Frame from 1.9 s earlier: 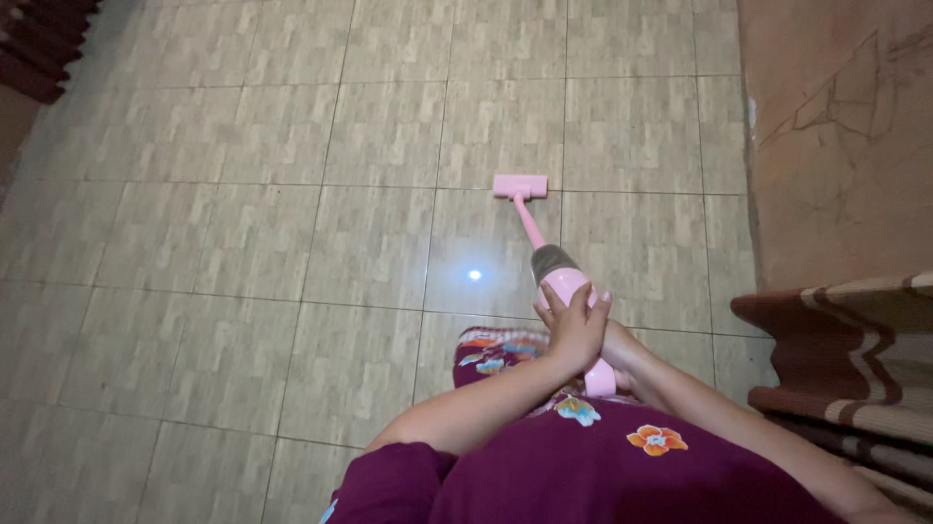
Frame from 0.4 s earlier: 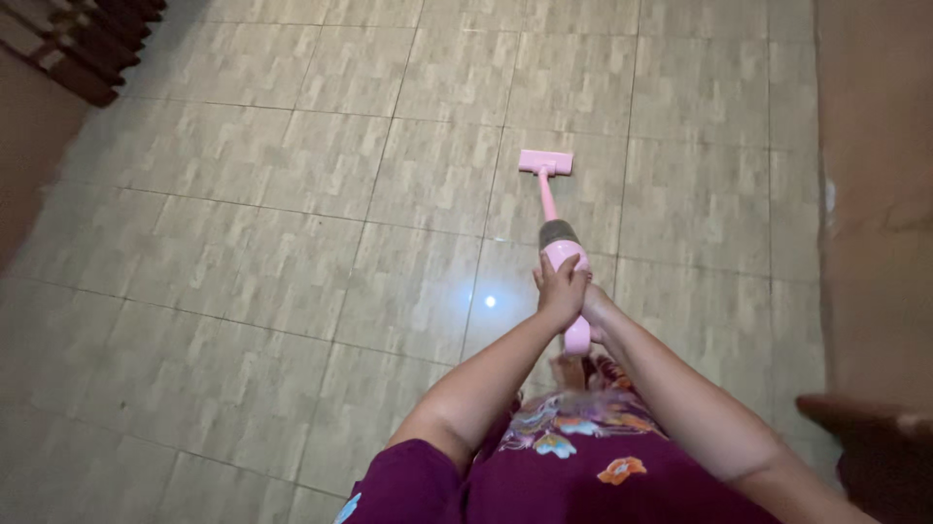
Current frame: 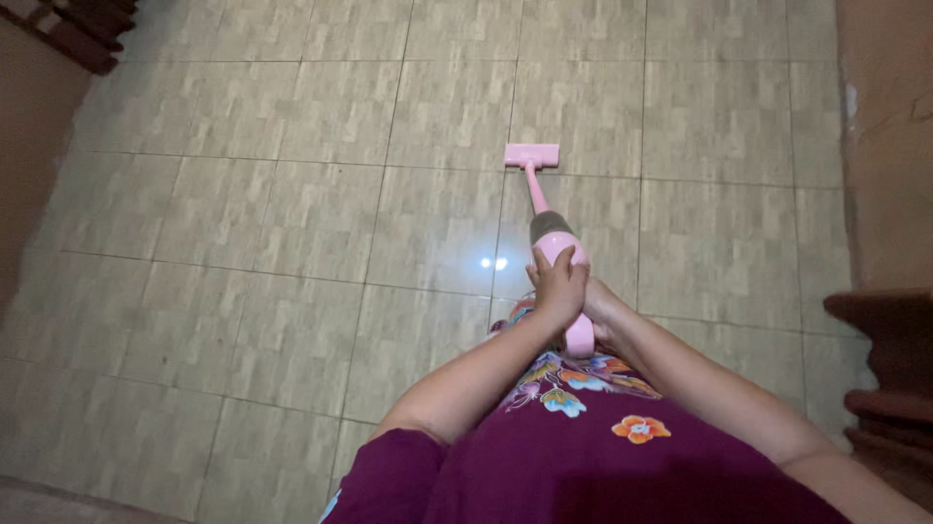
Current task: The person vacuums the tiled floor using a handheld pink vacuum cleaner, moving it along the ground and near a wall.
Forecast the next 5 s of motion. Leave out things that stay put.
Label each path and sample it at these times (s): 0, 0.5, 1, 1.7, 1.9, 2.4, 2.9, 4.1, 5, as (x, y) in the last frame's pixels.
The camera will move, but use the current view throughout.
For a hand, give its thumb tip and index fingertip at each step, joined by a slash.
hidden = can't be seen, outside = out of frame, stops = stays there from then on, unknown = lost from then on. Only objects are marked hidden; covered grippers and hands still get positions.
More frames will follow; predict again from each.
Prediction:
pink handheld stick vacuum cleaner: (550, 229) (544, 230) (539, 193) (544, 176) (535, 194) (521, 241) (523, 215) (515, 217) (505, 235)
left hand: (584, 264)/(571, 245) (582, 266)/(571, 249) (569, 229)/(564, 213) (568, 211)/(560, 196) (563, 229)/(552, 213) (566, 278)/(549, 256) (566, 250)/(550, 230) (543, 257)/(540, 238) (544, 275)/(538, 251)
right hand: (557, 267)/(532, 261) (559, 263)/(534, 259) (551, 229)/(531, 238) (552, 212)/(532, 219) (546, 227)/(523, 231) (531, 268)/(503, 269) (540, 249)/(517, 245) (524, 260)/(509, 260) (527, 280)/(513, 284)

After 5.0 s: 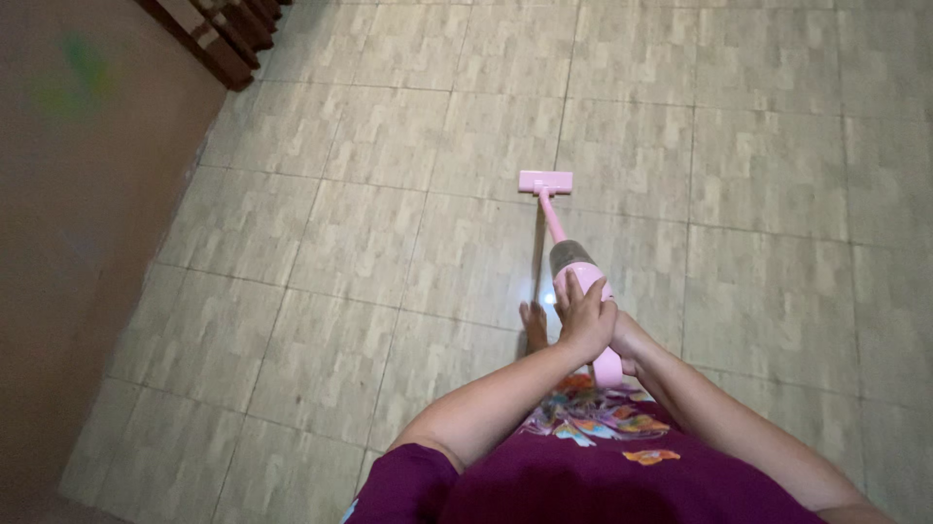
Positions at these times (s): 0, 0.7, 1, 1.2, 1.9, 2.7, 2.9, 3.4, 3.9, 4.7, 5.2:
pink handheld stick vacuum cleaner: (570, 259) (576, 218) (579, 216) (575, 221) (570, 259) (568, 224) (570, 225) (565, 247) (557, 267) (552, 247) (552, 224)
left hand: (609, 303)/(602, 278) (600, 259)/(588, 237) (601, 258)/(595, 237) (605, 257)/(600, 237) (610, 302)/(600, 277) (591, 266)/(582, 244) (589, 266)/(580, 245) (595, 290)/(584, 266) (597, 312)/(590, 285) (575, 291)/(573, 268) (565, 271)/(571, 252)
right hand: (590, 306)/(573, 309) (584, 256)/(568, 264) (584, 258)/(569, 263) (587, 260)/(570, 267) (588, 301)/(568, 299) (573, 273)/(561, 276) (573, 270)/(561, 275) (572, 294)/(557, 300) (578, 310)/(553, 309) (559, 297)/(545, 301) (552, 275)/(539, 277)

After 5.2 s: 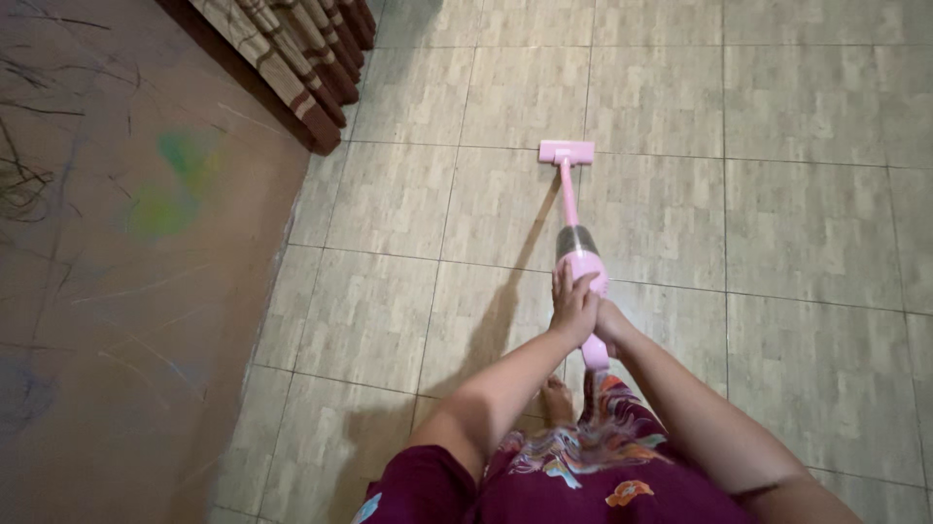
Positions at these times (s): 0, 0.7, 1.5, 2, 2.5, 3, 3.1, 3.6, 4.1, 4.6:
pink handheld stick vacuum cleaner: (576, 245) (574, 281) (553, 273) (557, 255) (546, 269) (522, 288) (522, 291) (534, 272) (531, 245) (528, 263)
left hand: (593, 294)/(597, 274) (607, 325)/(613, 307) (582, 321)/(581, 300) (575, 301)/(575, 282) (564, 314)/(568, 298) (556, 326)/(562, 309) (556, 327)/(561, 311) (561, 317)/(562, 296) (552, 284)/(545, 265) (546, 301)/(542, 284)
right hand: (579, 298)/(565, 301) (582, 336)/(565, 333) (563, 334)/(551, 330) (555, 317)/(547, 312) (551, 328)/(536, 324) (537, 339)/(520, 329) (536, 342)/(521, 336) (541, 325)/(523, 325) (535, 283)/(518, 290) (534, 305)/(518, 305)

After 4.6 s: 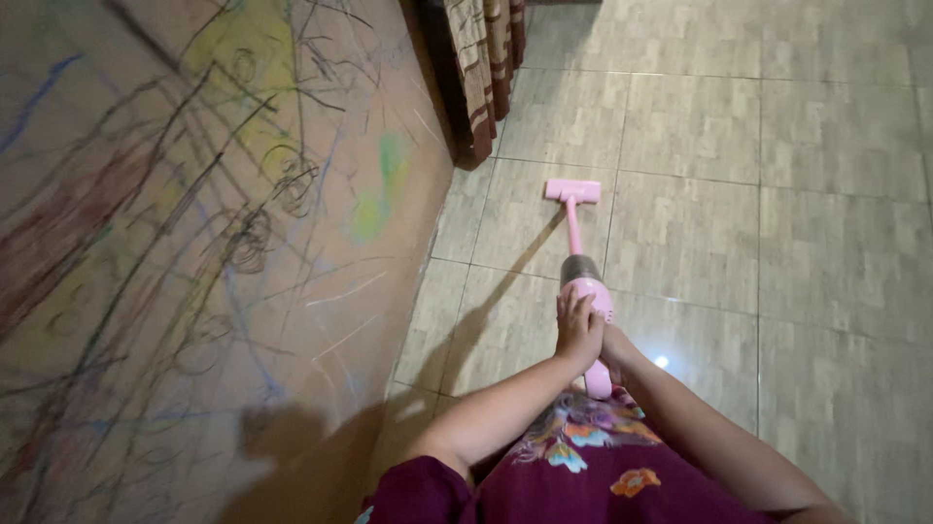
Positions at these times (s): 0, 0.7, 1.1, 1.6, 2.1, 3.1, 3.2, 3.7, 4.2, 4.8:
pink handheld stick vacuum cleaner: (580, 274) (580, 308) (588, 296) (556, 259) (543, 275) (534, 312) (536, 305) (542, 277) (544, 260) (553, 268)
left hand: (597, 314)/(593, 295) (618, 349)/(607, 324) (620, 349)/(610, 322) (575, 304)/(565, 282) (567, 322)/(561, 300) (552, 349)/(546, 322) (550, 342)/(545, 317) (559, 311)/(551, 290) (558, 301)/(550, 275) (577, 303)/(564, 277)
right hand: (585, 317)/(567, 316) (594, 360)/(570, 355) (597, 357)/(577, 353) (558, 319)/(551, 320) (544, 341)/(534, 339) (531, 358)/(521, 354) (537, 348)/(525, 345) (543, 318)/(525, 316) (543, 305)/(529, 302) (556, 306)/(538, 307)

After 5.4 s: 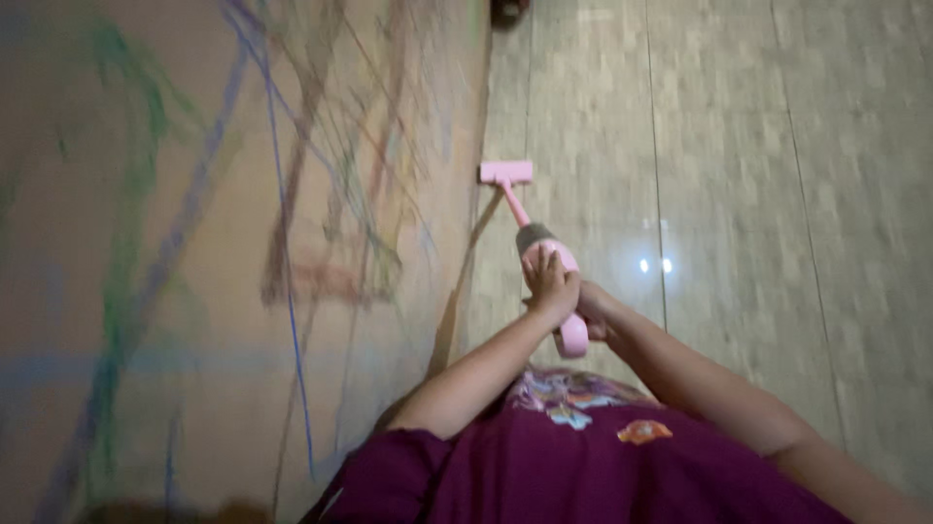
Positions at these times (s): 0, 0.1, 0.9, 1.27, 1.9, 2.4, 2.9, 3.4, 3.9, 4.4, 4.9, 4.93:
pink handheld stick vacuum cleaner: (535, 240) (534, 243) (554, 277) (564, 264) (569, 257) (568, 251) (567, 308) (582, 348) (604, 300) (610, 289) (608, 328) (607, 331)
left hand: (571, 274)/(553, 254) (572, 272)/(551, 250) (596, 320)/(574, 294) (597, 306)/(583, 279) (594, 293)/(575, 264) (600, 291)/(590, 267) (609, 356)/(595, 323) (619, 399)/(608, 362) (629, 344)/(620, 316) (636, 332)/(626, 304) (631, 372)/(620, 339) (631, 373)/(620, 341)
right hand: (554, 273)/(532, 278) (557, 278)/(537, 283) (583, 326)/(567, 328) (585, 314)/(567, 317) (586, 295)/(556, 296) (582, 289)/(553, 294) (583, 355)/(553, 347) (596, 405)/(565, 400) (619, 333)/(587, 350) (617, 324)/(594, 337) (616, 363)/(581, 360) (614, 364)/(579, 362)

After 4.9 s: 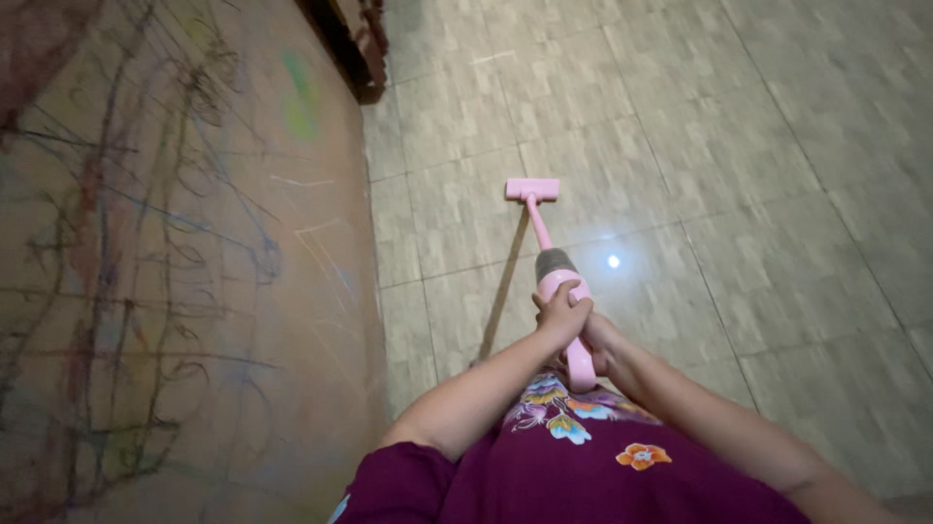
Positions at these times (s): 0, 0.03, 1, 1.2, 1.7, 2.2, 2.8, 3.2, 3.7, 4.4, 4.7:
pink handheld stick vacuum cleaner: (555, 268) (554, 270) (531, 264) (542, 243) (557, 204) (557, 242) (573, 322) (584, 297) (583, 241) (565, 200) (588, 228)
left hand: (587, 303)/(574, 281) (586, 304)/(574, 282) (563, 305)/(548, 283) (577, 275)/(563, 254) (593, 235)/(579, 218) (592, 277)/(586, 261) (620, 360)/(618, 343) (626, 340)/(620, 321) (624, 276)/(611, 260) (599, 221)/(591, 211) (624, 258)/(612, 236)
right hand: (565, 292)/(535, 299) (562, 292)/(532, 300) (545, 293)/(526, 314) (559, 268)/(541, 290) (576, 226)/(558, 245) (568, 270)/(555, 288) (594, 363)/(564, 365) (606, 340)/(585, 353) (604, 269)/(581, 288) (587, 228)/(577, 247) (615, 266)/(603, 278)

